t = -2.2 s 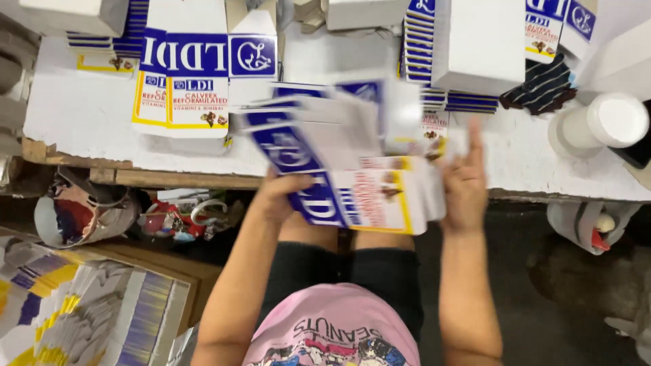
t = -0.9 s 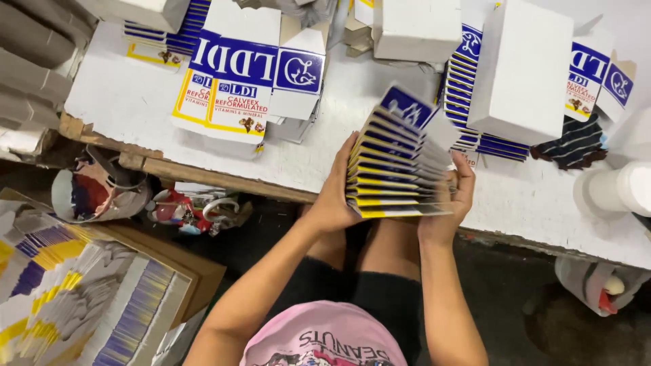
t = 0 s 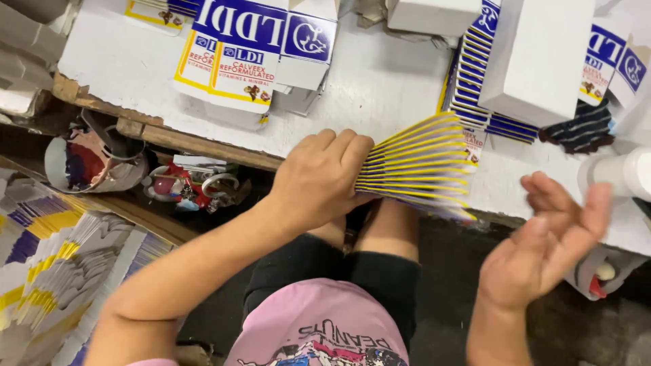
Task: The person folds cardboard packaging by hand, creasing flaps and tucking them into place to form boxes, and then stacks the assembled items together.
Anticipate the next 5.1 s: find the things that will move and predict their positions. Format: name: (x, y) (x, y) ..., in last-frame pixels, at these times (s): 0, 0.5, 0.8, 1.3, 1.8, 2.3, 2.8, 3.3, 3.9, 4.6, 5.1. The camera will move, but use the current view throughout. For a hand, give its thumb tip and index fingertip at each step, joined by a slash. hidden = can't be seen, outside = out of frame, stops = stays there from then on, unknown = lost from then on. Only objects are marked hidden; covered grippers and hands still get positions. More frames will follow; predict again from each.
bundle of folded blue and white LDI cartons: (412, 168) (413, 210) (445, 170) (395, 127) (442, 177) (435, 230) (453, 228) (387, 132) (371, 133) (373, 157) (378, 156)
left hand: (374, 192)/(366, 153) (400, 233)/(384, 190) (410, 196)/(405, 147) (369, 166)/(349, 103) (398, 250)/(378, 161) (367, 229)/(394, 198) (417, 288)/(401, 188) (366, 165)/(348, 107) (392, 128)/(371, 94) (360, 148)/(353, 111) (353, 149)/(351, 108)
right hand: (541, 212)/(579, 183) (434, 173)/(442, 154) (490, 186)/(518, 110) (455, 149)/(459, 128) (464, 160)/(446, 145) (497, 209)/(487, 189) (498, 212)/(496, 195) (439, 170)/(440, 155) (407, 95)/(420, 61) (410, 146)/(449, 121) (409, 152)/(445, 118)

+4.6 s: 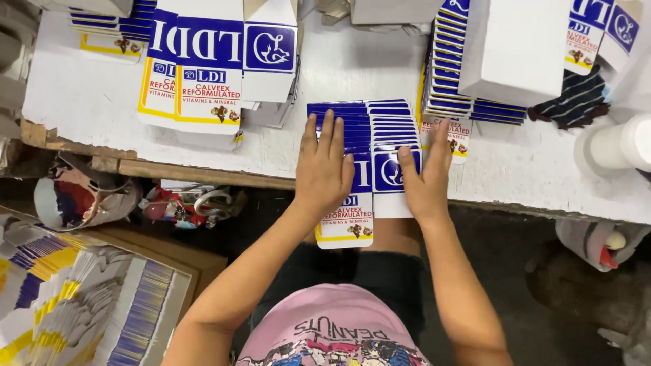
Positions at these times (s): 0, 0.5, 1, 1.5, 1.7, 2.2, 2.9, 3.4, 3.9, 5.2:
bundle of folded blue and white LDI cartons: (363, 165) (368, 163) (397, 140) (493, 43) (496, 52) (486, 65) (462, 66) (464, 66) (477, 47) (477, 47)
plain white box: (514, 49) (514, 49) (514, 49) (584, 54) (611, 56) outside (529, 40) (523, 31) (537, 45) (527, 12)
left hand: (350, 156)/(337, 119) (342, 158)/(335, 117) (351, 133)/(346, 114) outside (463, 10)/(468, 7) (478, 29)/(467, 24) (440, 70)/(440, 26) (447, 76)/(436, 40) (384, 206)/(374, 198) (467, 62)/(444, 28)
right hand: (401, 148)/(438, 117) (401, 154)/(435, 112) (456, 152)/(512, 96) (591, 8)/outside outside (619, 49)/outside (472, 65)/outside (473, 42)/outside (542, 104)/(615, 80) (484, 24)/outside

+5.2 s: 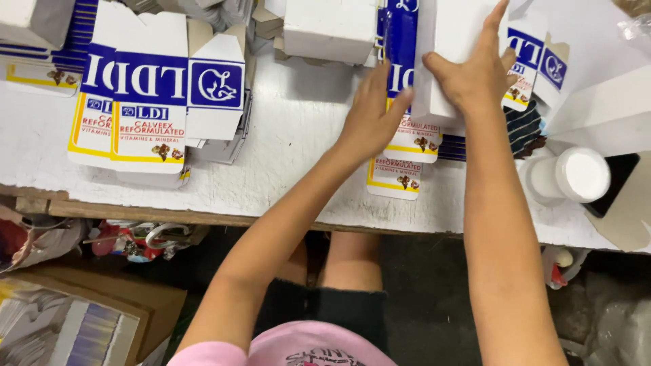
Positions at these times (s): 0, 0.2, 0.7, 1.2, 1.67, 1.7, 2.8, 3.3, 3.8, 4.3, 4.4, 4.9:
plain white box: (461, 56) (463, 53) (461, 60) (464, 53) (469, 56) (468, 57) (464, 90) stops
flat blue and white LDI carton: (177, 91) (177, 91) (177, 91) (177, 91) (177, 91) (177, 91) (282, 256) (317, 253) (306, 204) stops
left hand: (408, 103)/(385, 68) (412, 70)/(390, 33) (409, 68)/(385, 33) (409, 71)/(390, 36) (396, 111)/(386, 72) (386, 122)/(377, 82) (217, 270)/(230, 209) (286, 226)/(300, 207) (283, 186)/(282, 159) (303, 202)/(281, 166) stops
right hand: (425, 62)/outside (424, 65)/(510, 3) (425, 69)/(515, 7) (424, 67)/(509, 10) (431, 64)/(515, 10) (430, 63)/(515, 10) (337, 230)/(385, 160) (372, 240)/(389, 190) (418, 201)/(460, 169) (530, 178)/(558, 166) (537, 177)/(560, 167) (538, 179)/(566, 167)

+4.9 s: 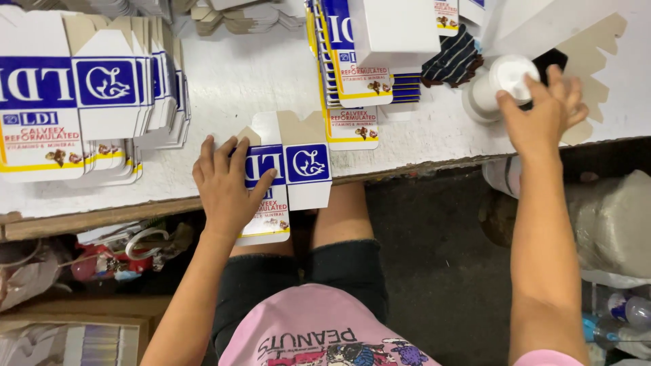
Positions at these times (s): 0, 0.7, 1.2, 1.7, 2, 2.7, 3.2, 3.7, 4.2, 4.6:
flat blue and white LDI carton: (277, 175) (264, 186) (251, 184) (253, 190) (255, 195) (243, 187) (250, 176) (235, 186) (180, 150) (180, 150)
flat blue and white LDI carton: (66, 94) (66, 94) (66, 94) (66, 94) (66, 94) (66, 94) (66, 94) (166, 98) (246, 178) (262, 180)
left hand: (273, 172)/(242, 141) (263, 183)/(229, 156) (263, 184)/(225, 157) (255, 181)/(221, 165) (241, 164)/(238, 159) (220, 152)/(212, 148) (277, 177)/(279, 154) (264, 173)/(266, 143) (239, 132)/(244, 124) (222, 117)/(254, 131)
right hand: (498, 101)/(523, 83) (330, 152)/(315, 132) (292, 154)/(271, 139) (309, 147)/(308, 116) (314, 137)/(330, 99) (288, 134)/(292, 97) (197, 90)/(215, 30) (251, 77)/(313, 19) (300, 138)/(311, 92) (305, 142)/(305, 102)

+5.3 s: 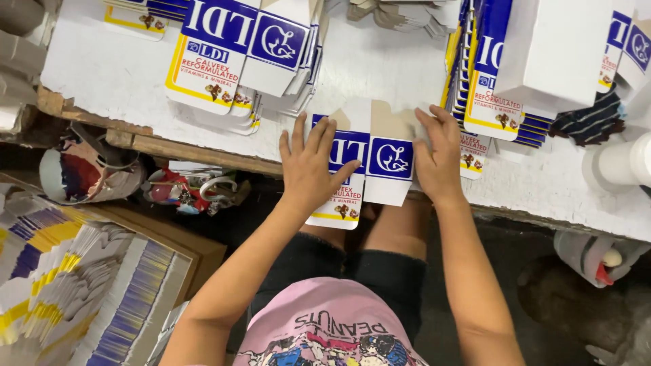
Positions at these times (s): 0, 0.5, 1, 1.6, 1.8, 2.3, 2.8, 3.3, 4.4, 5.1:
flat blue and white LDI carton: (236, 46) (236, 46) (236, 46) (236, 46) (236, 46) (254, 47) (356, 146) (360, 152) (349, 154) (337, 154)
left hand: (357, 163)/(331, 123) (359, 163)/(330, 124) (341, 143)/(325, 122) (329, 117)/(324, 110) (351, 133)/(356, 119) (362, 162)/(365, 143) (311, 107)/(332, 90) (330, 97)/(338, 91) (348, 148)/(326, 110) (342, 152)/(321, 113)
right hand: (418, 141)/(420, 111) (381, 144)/(366, 118) (418, 130)/(442, 104) (389, 120)/(398, 87) (390, 123)/(402, 87) (301, 44)/outside (400, 131)/(449, 76) (400, 129)/(416, 87) (430, 126)/(422, 97) (599, 168)/outside

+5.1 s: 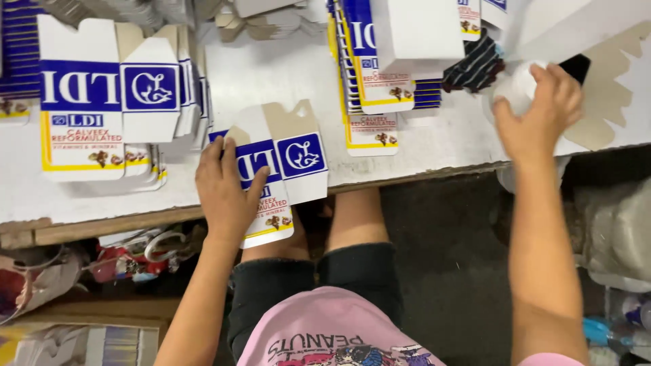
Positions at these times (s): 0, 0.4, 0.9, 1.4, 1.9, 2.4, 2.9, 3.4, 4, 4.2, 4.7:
flat blue and white LDI carton: (270, 171) (267, 169) (265, 168) (253, 174) (260, 175) (252, 182) (264, 168) hidden hidden hidden hidden
flat blue and white LDI carton: (110, 97) (110, 97) (110, 97) (110, 97) (110, 97) (110, 97) (110, 97) (244, 136) (274, 170) (275, 164) (277, 169)
left hand: (266, 170)/(229, 140) (265, 170)/(228, 139) (263, 168)/(225, 139) (261, 169)/(221, 148) (236, 158)/(215, 147) (217, 142)/(209, 140) (281, 171)/(282, 153) (246, 160)/(255, 138) (234, 145)/(247, 141) (252, 157)/(229, 131) (282, 173)/(238, 143)
right hand: (502, 105)/(533, 70) (518, 109)/(537, 95) (533, 109)/(538, 92) (265, 154)/(239, 137) (310, 122)/(329, 84) (290, 120)/(283, 88) (202, 93)/(225, 30) (287, 107)/(331, 37) (312, 131)/(313, 107) (309, 141)/(326, 85) (330, 127)/(322, 109)

